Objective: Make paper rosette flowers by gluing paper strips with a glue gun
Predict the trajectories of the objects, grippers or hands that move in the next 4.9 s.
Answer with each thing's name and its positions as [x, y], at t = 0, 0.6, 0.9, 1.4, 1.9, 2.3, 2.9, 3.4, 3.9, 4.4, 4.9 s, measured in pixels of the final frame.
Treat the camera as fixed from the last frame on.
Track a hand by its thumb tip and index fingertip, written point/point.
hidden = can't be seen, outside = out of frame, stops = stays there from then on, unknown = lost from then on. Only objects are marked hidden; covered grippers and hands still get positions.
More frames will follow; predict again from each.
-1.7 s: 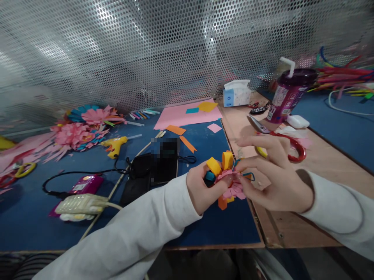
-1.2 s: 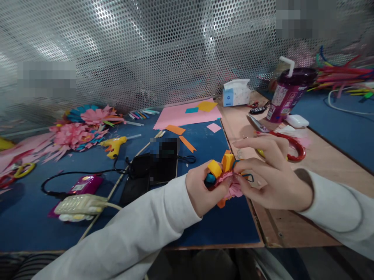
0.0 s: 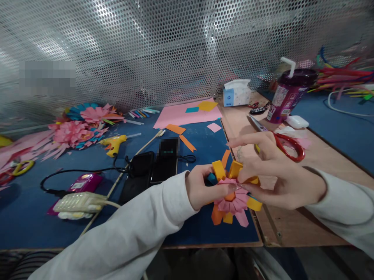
pink and yellow paper rosette: [231, 194] [232, 196] [232, 196] [231, 196] [232, 196] [232, 196] [231, 192] [230, 189] [230, 188] stops
left hand: [240, 187]/[237, 181] [239, 189]/[235, 185] [241, 190]/[234, 185] [239, 187]/[235, 184] [239, 188]/[236, 185] [239, 189]/[236, 186] [237, 186]/[231, 184] [237, 186]/[231, 182] [235, 182]/[232, 179] [233, 184]/[227, 186] [232, 181]/[228, 180]
right hand: [245, 181]/[243, 186] [245, 184]/[246, 188] [244, 183]/[247, 188] [245, 182]/[245, 186] [244, 183]/[244, 187] [244, 183]/[245, 186] [243, 179]/[244, 184] [243, 176]/[245, 182] [244, 173]/[242, 178] [241, 174]/[242, 179] [240, 172]/[241, 177]

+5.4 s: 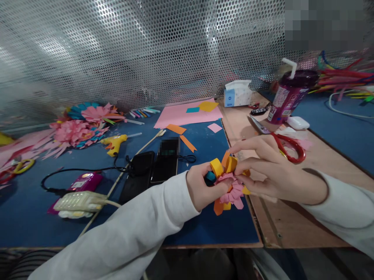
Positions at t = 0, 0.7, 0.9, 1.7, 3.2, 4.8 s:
pink and yellow paper rosette: [229, 186] [229, 185] [230, 185] [229, 185] [230, 184] [225, 155]
left hand: [232, 181]/[229, 181] [234, 177]/[231, 177] [233, 179]/[230, 177] [232, 182]/[227, 183] [233, 181]/[228, 181] [211, 146]/[218, 149]
right hand: [240, 173]/[240, 176] [241, 170]/[241, 173] [242, 167]/[241, 170] [240, 174]/[241, 176] [243, 167]/[244, 168] [237, 153]/[234, 143]

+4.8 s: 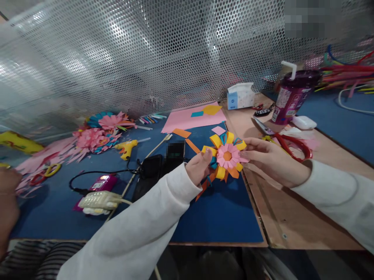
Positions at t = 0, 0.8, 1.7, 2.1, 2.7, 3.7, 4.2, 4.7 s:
pink and yellow paper rosette: [227, 156] [233, 147] [233, 147] [233, 147] [229, 163] [224, 170] [224, 169] [234, 175]
left hand: [213, 148]/[222, 151] [209, 186]/[213, 184] [211, 180]/[211, 183] [211, 181]/[212, 183] [219, 175]/[216, 176] [223, 161]/[221, 160] [212, 151]/[206, 145] [214, 154]/[210, 150]
right hand: [239, 154]/[236, 145] [245, 143]/[247, 139] [245, 143]/[246, 139] [245, 143]/[246, 139] [238, 152]/[236, 149] [229, 167]/[226, 167] [221, 167]/[220, 154] [228, 166]/[231, 161]

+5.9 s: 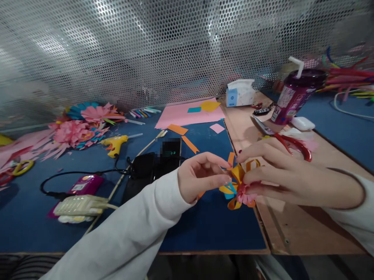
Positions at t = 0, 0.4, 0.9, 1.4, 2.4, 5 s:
pink and yellow paper rosette: [243, 189] [237, 190] [231, 184] [231, 182] [239, 178] [232, 151]
yellow glue gun: [115, 144] [115, 144] [115, 144] [115, 144] [115, 144] [99, 148]
left hand: [234, 182]/[227, 168] [237, 189]/[239, 175] [234, 191]/[242, 176] [234, 186]/[241, 175] [230, 176]/[224, 160] unknown
right hand: [250, 190]/[244, 183] [257, 189]/[251, 194] [253, 185]/[246, 189] [249, 185]/[246, 188] [243, 176]/[237, 135] [88, 145]/[84, 149]

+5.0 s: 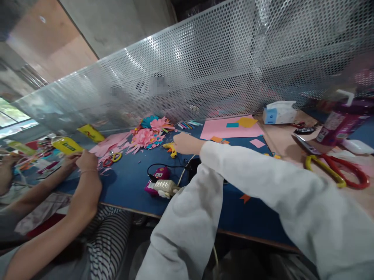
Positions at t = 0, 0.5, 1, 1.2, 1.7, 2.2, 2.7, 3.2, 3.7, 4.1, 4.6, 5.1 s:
yellow glue gun: [170, 148] [193, 122] [220, 92] [259, 114] [266, 156] [261, 163] [258, 165] [264, 162] [266, 161] [275, 159] stops
small teal paper loop: hidden hidden hidden [220, 133] [232, 141] [234, 143] [234, 143] [236, 142] [239, 145] [251, 159] stops

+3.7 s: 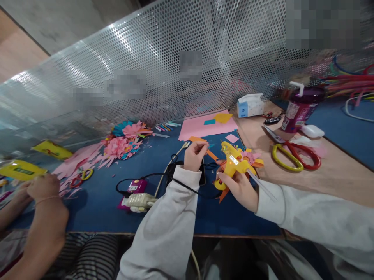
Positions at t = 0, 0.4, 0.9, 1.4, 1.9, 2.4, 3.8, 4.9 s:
yellow glue gun: [234, 161] [243, 157] [243, 156] [244, 155] [242, 157] [232, 165] stops
small teal paper loop: [211, 145] [222, 159] [223, 162] [223, 162] [211, 146] [207, 141] stops
left hand: [210, 145]/[207, 144] [220, 156]/[220, 156] [224, 159]/[223, 160] [221, 158]/[218, 163] [211, 147]/[208, 150] [204, 142]/[203, 144] stops
right hand: [219, 171]/[218, 171] [223, 162]/[227, 157] [224, 163]/[225, 162] [225, 164]/[226, 159] [225, 164]/[225, 157] [217, 176]/[217, 176] [218, 175]/[217, 183] [216, 173]/[218, 179]

